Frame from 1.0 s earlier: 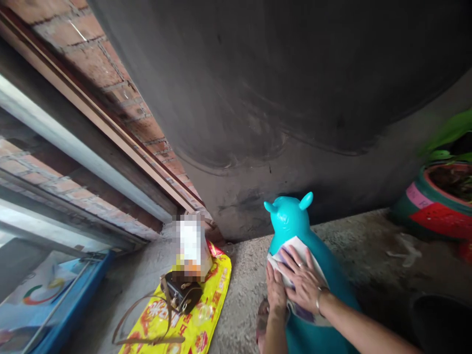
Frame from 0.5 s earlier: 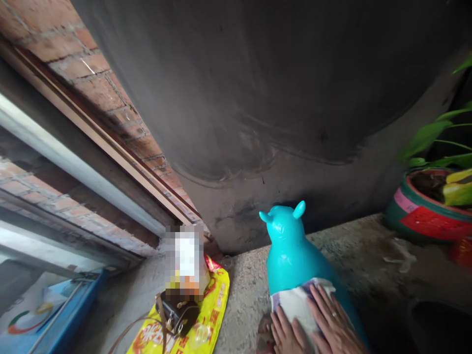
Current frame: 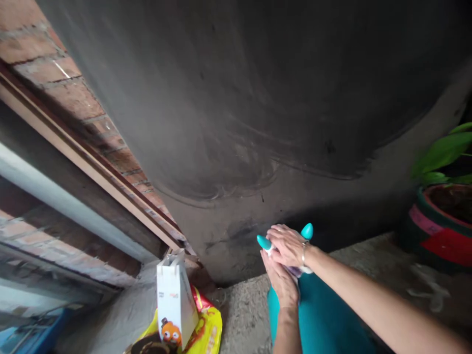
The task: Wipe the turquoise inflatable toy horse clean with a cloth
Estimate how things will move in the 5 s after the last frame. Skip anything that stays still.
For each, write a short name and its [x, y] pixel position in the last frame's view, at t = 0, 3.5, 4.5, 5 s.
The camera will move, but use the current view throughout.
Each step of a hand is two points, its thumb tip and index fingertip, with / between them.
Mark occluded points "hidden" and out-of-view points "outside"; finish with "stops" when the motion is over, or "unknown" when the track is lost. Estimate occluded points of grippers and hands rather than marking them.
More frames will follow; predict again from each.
white and purple cloth: [291, 264] [312, 344] outside outside
right hand: [273, 250]/[268, 240] outside/[290, 325] outside outside

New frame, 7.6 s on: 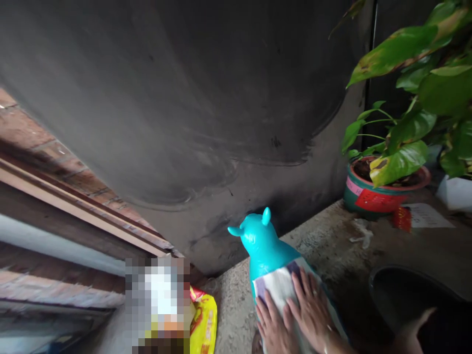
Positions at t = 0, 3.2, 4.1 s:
white and purple cloth: [289, 298] [295, 323] [288, 308]
right hand: [292, 300]/[295, 275] [308, 323]/[297, 300] [301, 334]/[279, 315]

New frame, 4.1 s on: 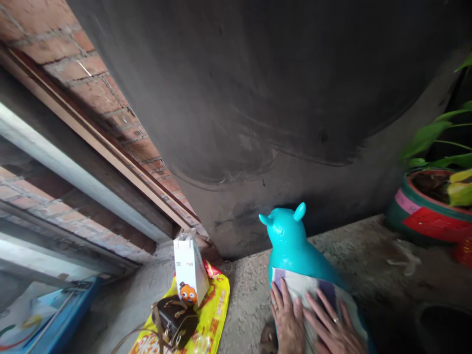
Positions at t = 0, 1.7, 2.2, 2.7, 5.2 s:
white and purple cloth: [310, 307] [302, 313] [316, 328] [315, 319] [314, 304]
right hand: [322, 336]/[301, 310] [296, 347]/[274, 312] outside outside/[301, 328] [320, 320]/[322, 294]

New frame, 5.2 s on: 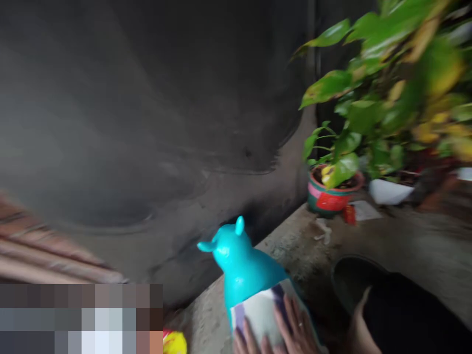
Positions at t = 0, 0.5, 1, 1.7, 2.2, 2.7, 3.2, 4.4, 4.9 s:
white and purple cloth: [265, 318] [268, 323] [270, 328] [273, 325] [238, 266] [222, 247] [232, 242] [267, 318] [265, 311]

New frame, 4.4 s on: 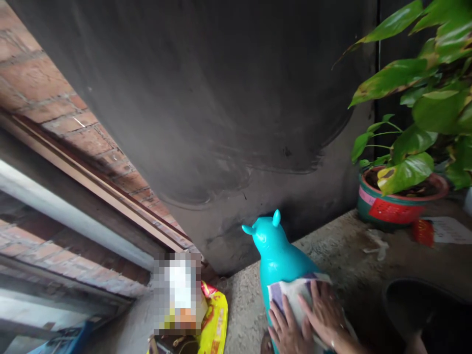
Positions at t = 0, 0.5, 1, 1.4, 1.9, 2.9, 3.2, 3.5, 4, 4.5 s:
white and purple cloth: [301, 306] [299, 298] [306, 316] [285, 280] [292, 303] [287, 297] [294, 310] [301, 313] [302, 312] [293, 279]
left hand: [302, 316]/[282, 301] [292, 299]/[277, 285] [304, 326]/[285, 305] [272, 284]/[263, 275] [277, 303]/[270, 291] [267, 295]/[264, 287] unknown
right hand: [304, 300]/[313, 285] [301, 280]/[303, 265] [322, 344]/[306, 321] [283, 293]/[271, 275] [294, 332]/[275, 298] [282, 314]/[263, 290] outside/[287, 318] [308, 328]/[301, 299] [311, 330]/[308, 300] [294, 268]/[293, 249]

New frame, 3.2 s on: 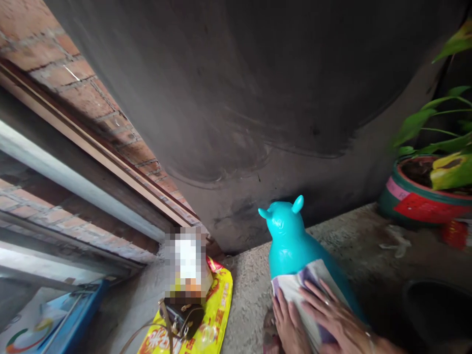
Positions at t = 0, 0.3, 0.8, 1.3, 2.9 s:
white and purple cloth: [305, 298] [310, 300] [312, 299] [304, 267] [277, 223]
right hand: [325, 348]/[299, 305] [318, 315]/[314, 288] [321, 318]/[322, 290] [305, 256]/[305, 237] [267, 221]/[263, 208]

